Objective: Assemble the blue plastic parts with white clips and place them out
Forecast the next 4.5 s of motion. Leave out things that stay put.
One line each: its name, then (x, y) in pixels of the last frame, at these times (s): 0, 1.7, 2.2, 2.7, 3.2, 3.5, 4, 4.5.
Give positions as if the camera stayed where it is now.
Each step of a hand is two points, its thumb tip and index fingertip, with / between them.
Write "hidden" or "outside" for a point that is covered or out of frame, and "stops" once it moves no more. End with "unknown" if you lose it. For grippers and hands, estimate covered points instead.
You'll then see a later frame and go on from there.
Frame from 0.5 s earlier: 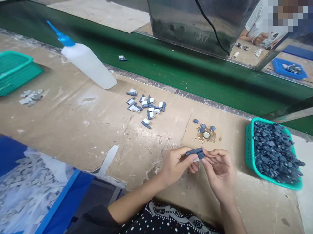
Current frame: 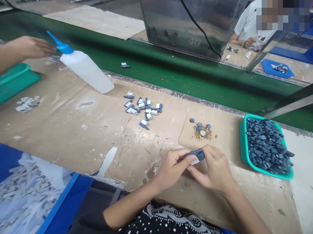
blue plastic part with white clip: (195, 155) (212, 91) stops
blue plastic part with white clip: (125, 66) (125, 66) (151, 72) (160, 94) (177, 133) (177, 137) (186, 139) (190, 144)
small blue plastic cap: hidden hidden hidden (236, 126) (215, 136) (208, 134) (204, 141) (200, 148)

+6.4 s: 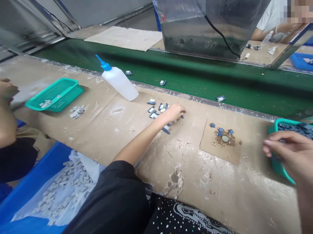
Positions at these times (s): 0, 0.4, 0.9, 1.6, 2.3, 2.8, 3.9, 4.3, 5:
blue plastic part with white clip: (182, 116) (183, 117) (200, 139) (206, 141) (218, 150) (231, 163) (261, 95) stops
blue plastic part with white clip: (163, 83) (163, 83) (163, 83) (163, 83) (163, 83) (163, 83) (210, 95) (221, 98) (213, 140)
small blue plastic cap: hidden (232, 166) (237, 173) (234, 138) (228, 155) (231, 167) hidden hidden hidden
small blue plastic cap: hidden hidden hidden hidden hidden hidden hidden (266, 150) (230, 140)
left hand: (182, 113)/(186, 113) (182, 118)/(185, 117) (201, 144)/(202, 135) (206, 149)/(205, 140) (217, 159)/(220, 148) (225, 169)/(231, 160) (215, 94)/(213, 85) (218, 103)/(219, 94) (215, 150)/(215, 140)

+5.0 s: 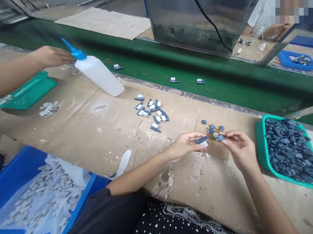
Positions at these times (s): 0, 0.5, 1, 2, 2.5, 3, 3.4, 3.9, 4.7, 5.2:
blue plastic part with white clip: (202, 140) (215, 151) (233, 169) (237, 90) stops
blue plastic part with white clip: (174, 80) (174, 80) (174, 80) (205, 88) (200, 129) (194, 137) (203, 147) (211, 158) (227, 93) (229, 89)
blue plastic part with white clip: (118, 67) (118, 67) (118, 67) (118, 67) (118, 67) (118, 67) (118, 67) (118, 67) (118, 67) (189, 85)
small blue plastic cap: (221, 138) (218, 151) (227, 165) hidden hidden hidden hidden hidden hidden hidden
small blue plastic cap: hidden hidden hidden outside (232, 139) (216, 135) (213, 148) (216, 154) hidden hidden
small blue plastic cap: hidden hidden hidden hidden hidden hidden hidden hidden (308, 156) (309, 144)
left hand: (205, 148)/(206, 138) (217, 159)/(211, 152) (229, 174)/(221, 166) (203, 89)/(203, 86) (196, 135)/(197, 125) (198, 143)/(199, 135) (206, 154)/(206, 149) (213, 160)/(209, 155) (215, 93)/(214, 89) (183, 88)/(185, 87)
right hand: (221, 141)/(224, 137) (222, 157)/(228, 156) (218, 167)/(225, 171) (310, 171)/(309, 164) (233, 143)/(233, 141) (220, 136)/(215, 132) (218, 150)/(225, 148) (208, 166)/(216, 146) (309, 157)/(309, 154) (287, 149)/(289, 143)

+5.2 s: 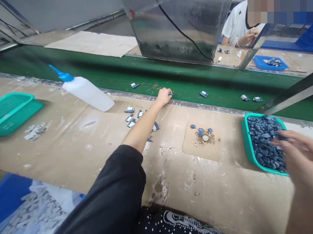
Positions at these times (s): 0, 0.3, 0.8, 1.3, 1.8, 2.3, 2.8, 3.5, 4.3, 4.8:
blue plastic part with white clip: (170, 95) (164, 110) (190, 141) (196, 146) (210, 158) (198, 97) (257, 108) stops
blue plastic part with white clip: (134, 85) (134, 85) (134, 85) (134, 85) (134, 85) (134, 85) (170, 89) (175, 126) (194, 141) (198, 144)
small blue plastic cap: (280, 136) (206, 138) (204, 139) (204, 146) (216, 159) hidden hidden hidden hidden hidden
small blue plastic cap: hidden hidden hidden hidden hidden hidden (270, 152) (205, 138) (206, 143) (208, 147)
left hand: (172, 97)/(173, 95) (176, 112)/(174, 108) (197, 145)/(198, 141) (203, 151)/(201, 145) (214, 166)/(213, 160) (194, 97)/(194, 94) (168, 92)/(172, 91) (192, 128)/(194, 123) (201, 148)/(202, 139) (202, 149)/(206, 141)
right hand: (264, 143)/(264, 137) (208, 139)/(203, 137) (207, 141)/(216, 138) (207, 156)/(212, 138) (206, 162)/(211, 164) unknown

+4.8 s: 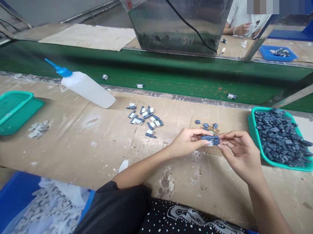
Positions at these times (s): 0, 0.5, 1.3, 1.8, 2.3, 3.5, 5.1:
blue plastic part with white clip: (208, 139) (211, 142) (229, 147) (199, 90) (266, 102) stops
blue plastic part with white clip: (140, 86) (140, 86) (140, 86) (140, 86) (163, 86) (193, 144) (230, 175)
small blue plastic cap: (216, 142) (218, 143) (241, 150) hidden hidden hidden hidden
small blue plastic cap: hidden hidden hidden hidden hidden (217, 133) (234, 174)
left hand: (210, 144)/(214, 136) (216, 150)/(213, 141) (244, 157)/(240, 147) (196, 90)/(198, 85) (172, 88)/(171, 86) (198, 147)/(201, 137) (233, 180)/(242, 171)
right hand: (220, 146)/(227, 138) (218, 151)/(230, 136) (226, 152)/(232, 150) unknown

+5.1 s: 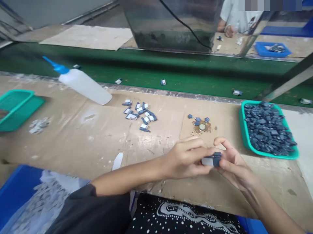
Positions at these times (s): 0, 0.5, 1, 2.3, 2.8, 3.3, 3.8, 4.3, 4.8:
blue plastic part with white clip: (210, 160) (198, 84) (235, 86) stops
blue plastic part with white clip: (163, 82) (163, 82) (165, 79) hidden hidden hidden (176, 122) (174, 129) (182, 137)
small blue plastic cap: hidden hidden (253, 124) (291, 171) (241, 158) (207, 126) (205, 125) (190, 132) (196, 137)
left hand: (215, 165)/(224, 158) (201, 89)/(199, 84) (170, 87)/(172, 85) unknown

